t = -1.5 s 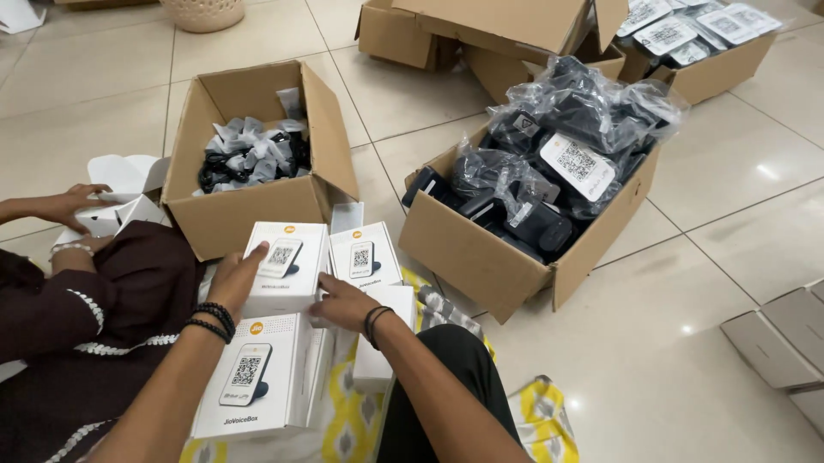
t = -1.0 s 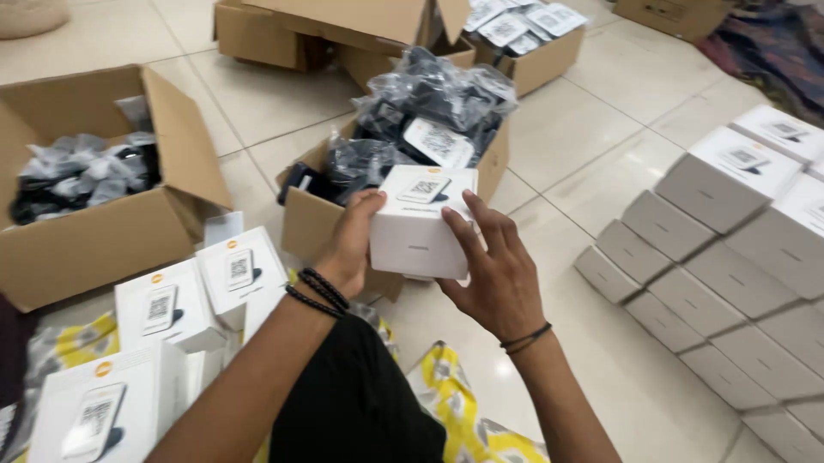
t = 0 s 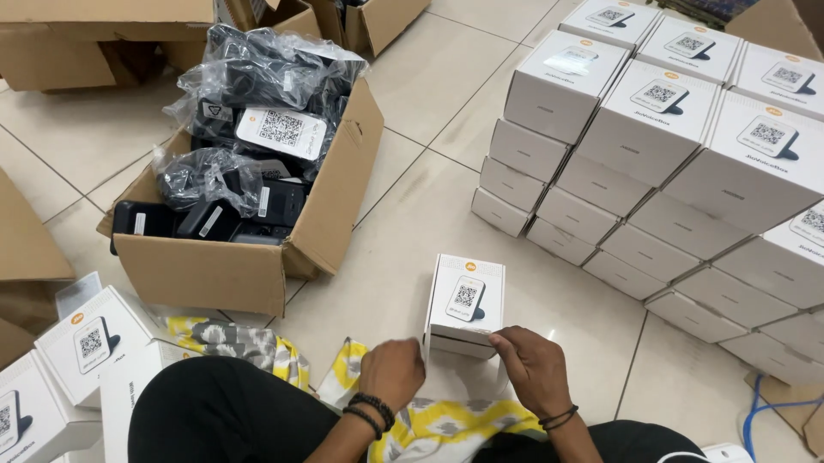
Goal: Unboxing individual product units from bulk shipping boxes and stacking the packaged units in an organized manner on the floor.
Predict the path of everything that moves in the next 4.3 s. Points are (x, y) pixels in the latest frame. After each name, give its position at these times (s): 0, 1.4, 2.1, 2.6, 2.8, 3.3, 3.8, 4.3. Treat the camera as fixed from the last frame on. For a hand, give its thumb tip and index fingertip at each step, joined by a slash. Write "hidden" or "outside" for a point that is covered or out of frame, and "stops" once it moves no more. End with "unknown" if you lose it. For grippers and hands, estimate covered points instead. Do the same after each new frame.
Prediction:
white JioVoiceBox product box: (465, 306) (444, 319) (412, 307) stops
QR speaker device in plastic bag: (209, 179) (209, 179) (208, 175) (245, 115) (345, 210) (468, 349) (459, 348) (451, 355)
left hand: (415, 359)/(412, 361) (447, 336)/(452, 327) (251, 197)/(230, 189) (204, 63)/(204, 65) (307, 105)/(307, 112) (500, 251)/(497, 212) (410, 289)/(413, 291) (447, 354)/(436, 300)
right hand: (495, 335)/(496, 342) (468, 360)/(488, 305) (410, 344)/(420, 300) (424, 330)/(435, 292) (450, 321)/(471, 281) (472, 339)/(476, 316) (503, 317)/(483, 301) (491, 328)/(512, 299)

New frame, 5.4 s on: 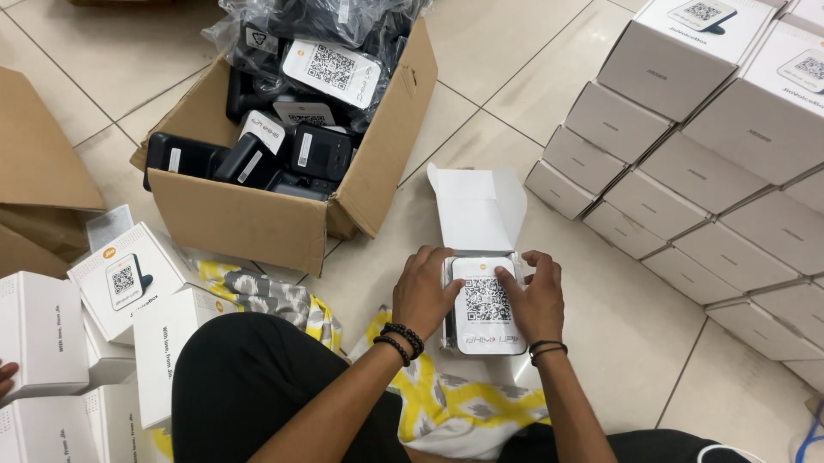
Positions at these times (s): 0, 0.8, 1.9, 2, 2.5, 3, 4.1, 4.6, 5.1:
white JioVoiceBox product box: (480, 277) (479, 281) (485, 291) (483, 291) (485, 297) (486, 310) (470, 320) (509, 283) (507, 279)
QR speaker device in plastic bag: (485, 304) (477, 299) (471, 315) (471, 315) (471, 315) (471, 315) hidden hidden hidden
left hand: (463, 281)/(451, 256) (459, 280)/(444, 247) (447, 281)/(450, 244) (447, 284)/(449, 243) (449, 288)/(453, 248) (442, 248)/(452, 219) (455, 314)/(432, 280) (470, 260)/(461, 245) (456, 260)/(453, 261)
right hand: (499, 267)/(521, 266) (483, 303)/(503, 267) (510, 296)/(512, 282) (508, 297)/(510, 283) (512, 305)/(512, 291) (540, 340)/(556, 260) (494, 330)/(528, 284) (582, 306)/(564, 269) (549, 293)/(562, 261)

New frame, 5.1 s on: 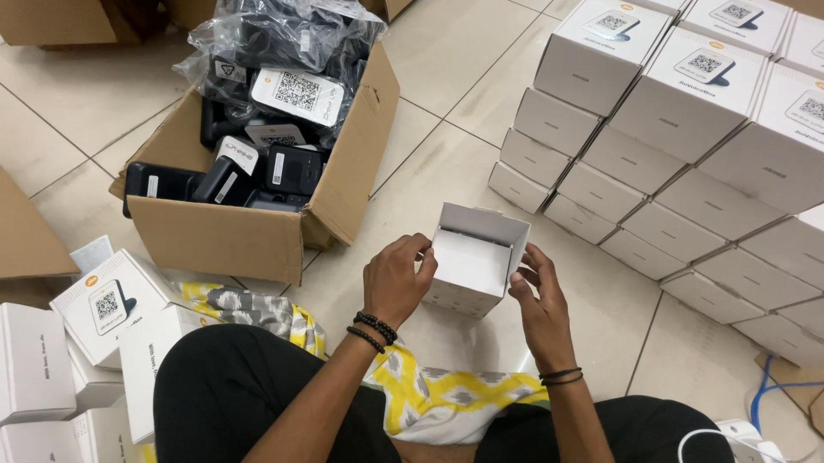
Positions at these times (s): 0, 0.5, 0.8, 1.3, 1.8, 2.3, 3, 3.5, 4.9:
white JioVoiceBox product box: (472, 261) (469, 267) (467, 270) (483, 285) outside outside outside hidden outside
white JioVoiceBox product box: (32, 363) (32, 363) (32, 363) (32, 363) (32, 363) (32, 363) (32, 363) (32, 363) (493, 237)
left hand: (428, 252)/(426, 253) (431, 241)/(428, 228) (447, 257)/(424, 225) (473, 304)/(447, 243) outside outside (736, 154)/(758, 109) (167, 194)/(148, 142) (443, 218)/(448, 220)
right hand: (513, 272)/(524, 245) (530, 267)/(527, 240) (483, 279)/(503, 261) (469, 311)/(523, 257) outside outside outside (364, 117)/(360, 75) (514, 297)/(520, 226)

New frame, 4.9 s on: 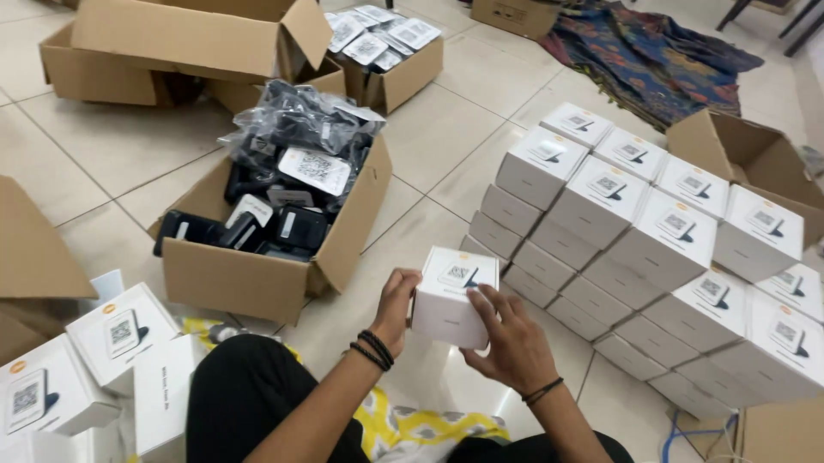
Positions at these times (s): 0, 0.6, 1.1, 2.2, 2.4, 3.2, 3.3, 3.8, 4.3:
white JioVoiceBox product box: (455, 297) (484, 321) (454, 330) (450, 340) (451, 328) (441, 342) (440, 345) (439, 347) (444, 316)
left hand: (416, 279)/(420, 281) (447, 335)/(445, 325) (419, 348)/(430, 364) (468, 395)/(453, 351) (466, 395)/(449, 358) (447, 366)/(452, 345) (447, 369)/(451, 360) (422, 337)/(419, 317) (301, 219)/(294, 201)
right hand: (466, 344)/(472, 289) (475, 354)/(516, 326) (449, 377)/(437, 336) (497, 280)/(489, 254) (491, 284)/(509, 240) (461, 393)/(474, 357) (461, 393)/(475, 358) (444, 360)/(465, 327) (301, 281)/(304, 247)

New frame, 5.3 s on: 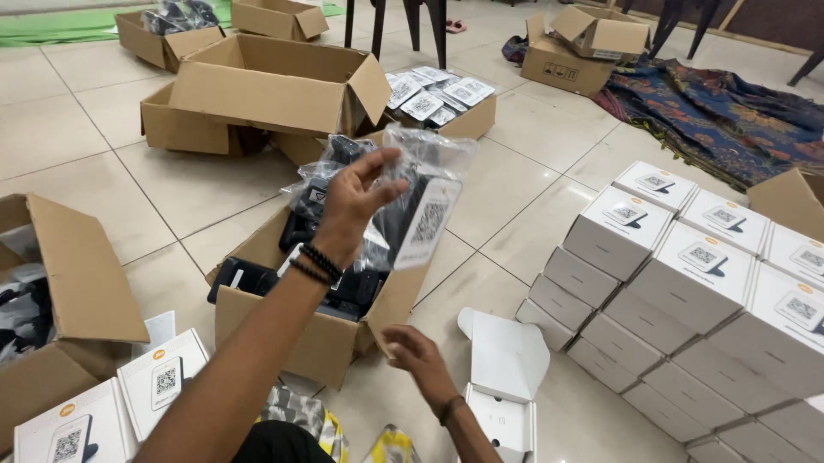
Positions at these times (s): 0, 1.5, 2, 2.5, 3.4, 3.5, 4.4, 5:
white JioVoiceBox product box: (501, 412) (501, 412) (501, 412) (501, 412) (505, 425) (510, 425) stops
QR speaker device in plastic bag: (417, 216) outside outside outside (506, 445) (510, 446) (506, 441) (507, 438)
left hand: (403, 188)/(398, 153) (526, 445)/(510, 406) (499, 404)/(509, 435) (519, 441)/(510, 406) (481, 410)/(475, 373) (485, 412)/(479, 375) (483, 420)/(476, 400) (481, 371)/(473, 352)
right hand: (393, 343)/(384, 332) outside outside/(553, 446) (553, 424)/(536, 427) outside/(547, 420) outside/(550, 421) (510, 447)/(538, 413) (551, 390)/(551, 376)

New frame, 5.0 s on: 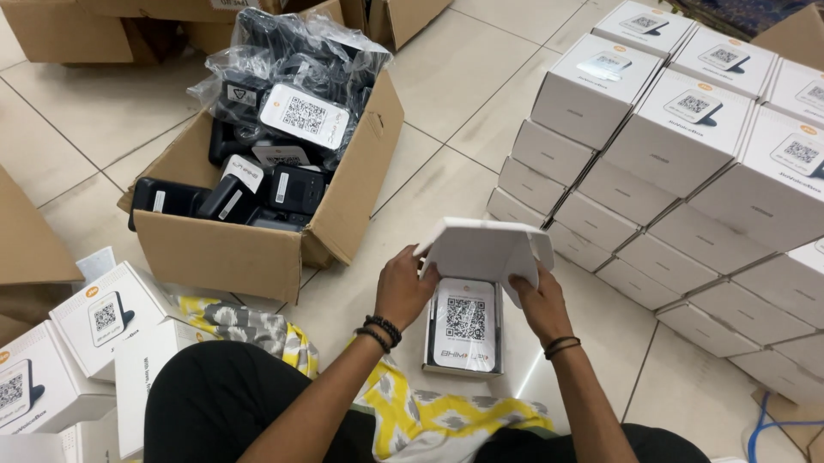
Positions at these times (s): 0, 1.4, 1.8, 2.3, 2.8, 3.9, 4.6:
white JioVoiceBox product box: (469, 309) (468, 335) (463, 325) (489, 318) (483, 308) outside outside
left hand: (435, 266)/(427, 248) (436, 333)/(436, 321) (432, 346)/(433, 307) (460, 303)/(442, 283) (459, 312)/(438, 281) (778, 246)/(802, 191) (533, 260)/(558, 205)
right hand: (512, 276)/(513, 263) (495, 348)/(491, 324) (477, 339)/(494, 305) (551, 319)/(537, 289) (522, 308)/(524, 296) outside (672, 237)/(723, 206)

